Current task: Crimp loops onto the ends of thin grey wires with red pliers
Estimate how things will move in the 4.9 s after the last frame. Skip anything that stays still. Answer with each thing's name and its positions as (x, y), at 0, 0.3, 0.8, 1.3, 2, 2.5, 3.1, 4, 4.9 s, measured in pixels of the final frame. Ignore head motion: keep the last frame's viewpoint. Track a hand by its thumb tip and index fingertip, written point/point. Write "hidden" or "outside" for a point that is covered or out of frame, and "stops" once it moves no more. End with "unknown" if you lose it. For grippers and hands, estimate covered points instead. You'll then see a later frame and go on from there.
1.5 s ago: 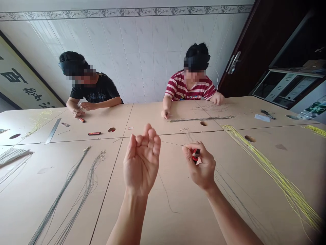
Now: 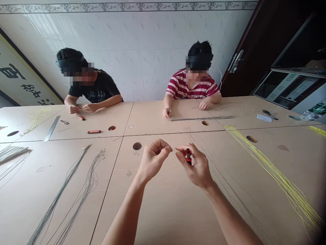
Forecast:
red-handled pliers: (188, 157) (188, 153) (182, 165) (183, 171) (184, 171) (186, 171) (185, 168) (183, 172) (188, 173)
thin grey wire: (174, 150) (171, 151) (166, 157) (166, 161) (166, 161) (168, 161) (168, 158) (166, 164) (160, 149)
left hand: (169, 148)/(169, 153) (166, 148)/(164, 155) (164, 154)/(163, 159) (164, 159)/(162, 164) (164, 160)/(162, 164) (165, 161)/(164, 166) (161, 140)/(157, 146) (167, 146)/(157, 150) (159, 149)/(157, 145)
right hand: (178, 153)/(177, 152) (178, 151)/(176, 151) (181, 177)/(172, 169) (187, 182)/(178, 182) (187, 182)/(179, 183) (189, 181)/(183, 184) (189, 179)/(186, 180) (185, 184)/(185, 184) (194, 187)/(191, 187)

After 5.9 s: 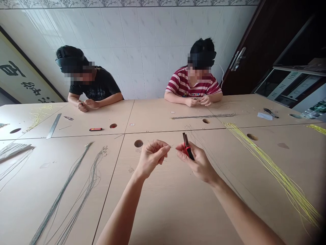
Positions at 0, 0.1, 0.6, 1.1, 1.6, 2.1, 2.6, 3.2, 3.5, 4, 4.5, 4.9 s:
red-handled pliers: (188, 148) (186, 148) (188, 152) (188, 154) (188, 154) (189, 155) (192, 154) (194, 153) (193, 155) (186, 160) stops
thin grey wire: (172, 148) (172, 148) (174, 151) (174, 152) (173, 152) (173, 153) (175, 155) (173, 151) (173, 152) (172, 158) stops
left hand: (169, 146)/(167, 152) (169, 145)/(168, 151) (173, 152)/(172, 154) (172, 153)/(171, 156) (167, 153)/(168, 157) (167, 152)/(168, 156) (170, 157)/(170, 161) (167, 152)/(170, 151) (165, 153)/(170, 152) (168, 154)/(166, 160) stops
right hand: (177, 152)/(178, 152) (176, 150)/(176, 151) (177, 150)/(179, 157) (177, 152)/(179, 159) (176, 152)/(179, 159) (178, 152)/(181, 160) (179, 151)/(182, 157) (181, 151)/(182, 158) (178, 152)/(180, 159) (175, 157)/(175, 160) stops

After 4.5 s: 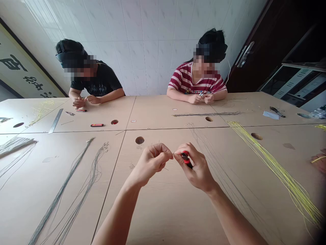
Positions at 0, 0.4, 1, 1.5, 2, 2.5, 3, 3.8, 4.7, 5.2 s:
red-handled pliers: (186, 159) (186, 159) (184, 159) (185, 158) (187, 158) (187, 158) (186, 158) (186, 155) (190, 154) (193, 158)
left hand: (170, 154)/(167, 160) (168, 153)/(169, 158) (169, 153)/(167, 159) (172, 151)/(168, 157) (172, 150)/(167, 156) (172, 152)/(170, 158) (173, 152)/(170, 159) (172, 154)/(171, 159) (171, 154)/(171, 159) (172, 155)/(174, 156)
right hand: (177, 155)/(177, 160) (177, 155)/(178, 160) (178, 156)/(176, 160) (177, 155)/(180, 161) (178, 155)/(181, 161) (178, 155)/(181, 160) (178, 156)/(184, 163) (176, 154)/(179, 162) (177, 155)/(183, 163) (180, 155)/(184, 163)

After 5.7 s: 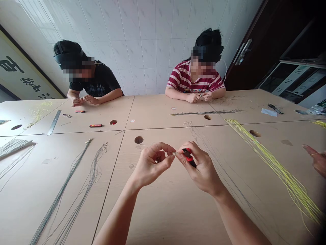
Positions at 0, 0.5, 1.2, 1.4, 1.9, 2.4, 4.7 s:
red-handled pliers: (189, 157) (186, 158) (186, 153) (189, 155) (187, 157) (186, 159) (216, 170)
thin grey wire: (174, 155) (173, 155) (174, 156) (173, 155) (170, 154) (170, 155) (155, 233)
left hand: (173, 155)/(174, 155) (171, 154)/(170, 157) (171, 156)/(171, 160) (169, 154)/(172, 153) (166, 152)/(164, 158) (165, 151)/(165, 155) unknown
right hand: (178, 153)/(180, 159) (177, 155)/(180, 160) (175, 155)/(180, 163) (177, 155)/(181, 161) (177, 156)/(182, 161) (176, 157)/(181, 162) (211, 168)/(210, 174)

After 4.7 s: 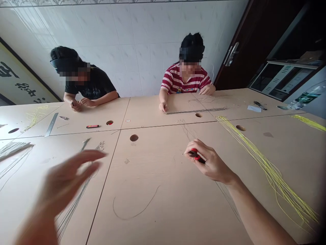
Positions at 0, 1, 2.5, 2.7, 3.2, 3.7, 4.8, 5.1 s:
red-handled pliers: (196, 156) (181, 162) (179, 157) (178, 159) (176, 161) (180, 159) (177, 158) (173, 160)
right hand: (192, 155)/(190, 159) (174, 161)/(178, 165) (168, 158)/(175, 163) (169, 159)/(174, 164) (169, 162)/(175, 166) (172, 160)/(180, 164) (170, 160)/(177, 164) (169, 163)/(170, 165)

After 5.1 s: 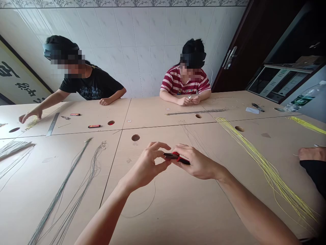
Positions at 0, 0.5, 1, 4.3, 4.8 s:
red-handled pliers: (176, 158) (180, 147) (201, 152) hidden hidden
thin grey wire: (152, 201) (153, 199) (168, 165) hidden (205, 168)
left hand: (170, 160)/(175, 162) (168, 144)/(168, 147) (189, 130)/(186, 135) unknown
right hand: (172, 160)/(173, 163) (173, 145)/(167, 143) (195, 146)/(189, 146) unknown

